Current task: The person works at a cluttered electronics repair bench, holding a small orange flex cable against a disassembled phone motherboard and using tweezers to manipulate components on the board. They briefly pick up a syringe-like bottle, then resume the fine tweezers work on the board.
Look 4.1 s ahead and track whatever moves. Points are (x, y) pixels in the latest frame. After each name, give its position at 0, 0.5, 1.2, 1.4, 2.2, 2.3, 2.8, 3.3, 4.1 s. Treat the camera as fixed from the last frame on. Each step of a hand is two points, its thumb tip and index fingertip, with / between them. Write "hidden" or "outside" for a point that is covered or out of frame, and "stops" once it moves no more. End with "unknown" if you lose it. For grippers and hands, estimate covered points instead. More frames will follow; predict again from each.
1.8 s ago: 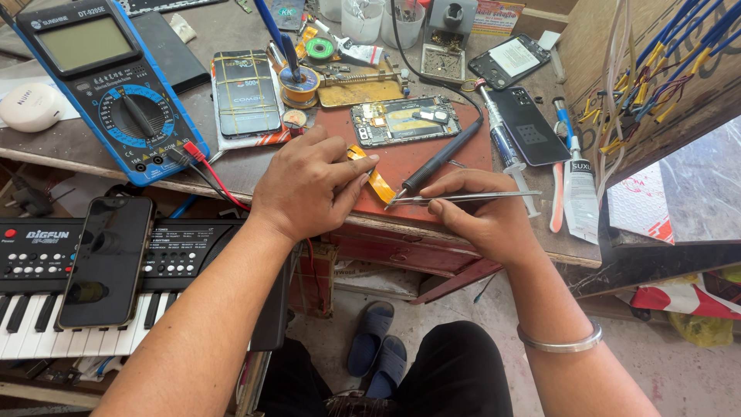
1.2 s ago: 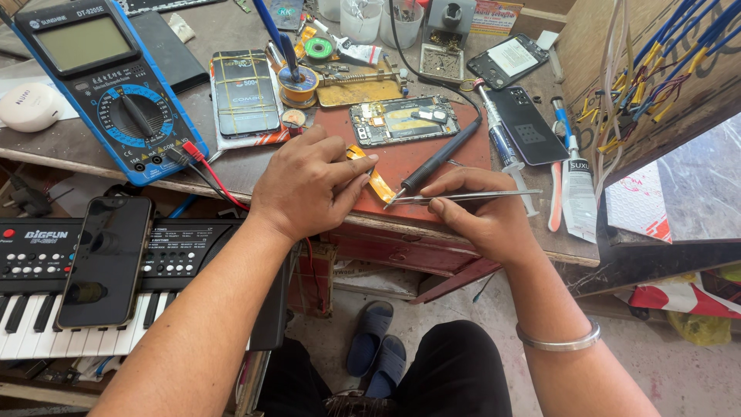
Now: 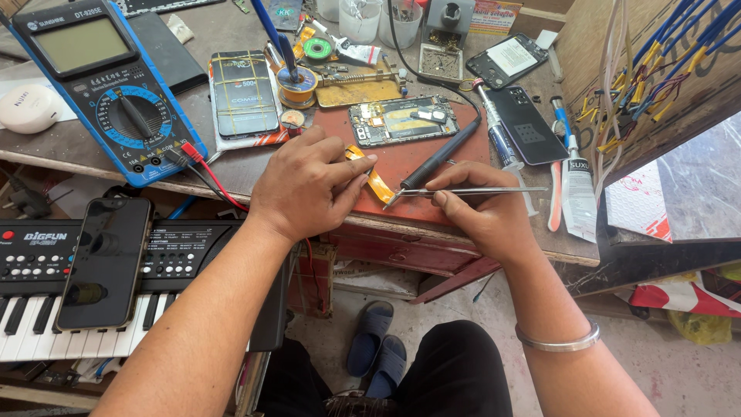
metal tweezers: (472, 191) (471, 191) (471, 190) (471, 190) (471, 191) (472, 191) (471, 191) (471, 190) (456, 175)
right hand: (438, 198)/(434, 189) (436, 199)/(432, 189) (437, 198)/(432, 190) (437, 198)/(432, 189) (438, 198)/(433, 190) (438, 197)/(433, 190) (437, 198)/(433, 190) (438, 198)/(433, 189) (440, 179)/(435, 172)

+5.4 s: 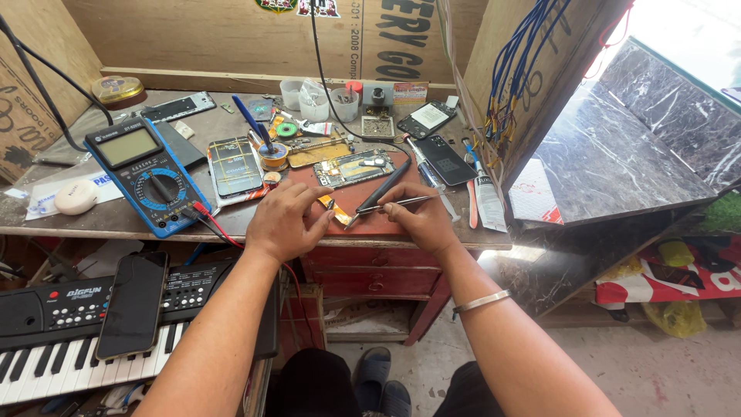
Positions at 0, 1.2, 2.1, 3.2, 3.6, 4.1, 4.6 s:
metal tweezers: (397, 203) (410, 210) stops
left hand: (328, 214)/(329, 192) (338, 230)/(350, 208) (338, 227)/(347, 217) stops
right hand: (385, 208)/(382, 204) (390, 218)/(387, 214) (386, 225)/(382, 218) stops

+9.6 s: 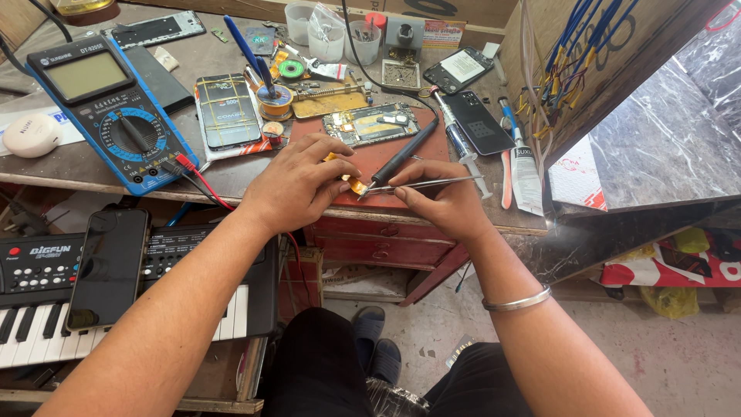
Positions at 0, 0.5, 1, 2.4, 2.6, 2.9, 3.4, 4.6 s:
metal tweezers: (425, 183) (424, 183) (423, 183) (424, 182) (424, 182) (430, 180) (431, 179) (427, 166)
left hand: (344, 187)/(352, 176) (346, 188)/(353, 177) (346, 188)/(353, 178) (344, 187)/(351, 178) (345, 188)/(351, 177) (344, 187)/(350, 177) (344, 187)/(354, 175) (334, 176)/(328, 166)
right hand: (398, 193)/(394, 185) (398, 192)/(393, 186) (397, 193)/(394, 185) (399, 192)/(395, 184) (400, 191)/(396, 184) (401, 190)/(399, 182) (406, 187)/(402, 179) (411, 169)/(407, 163)

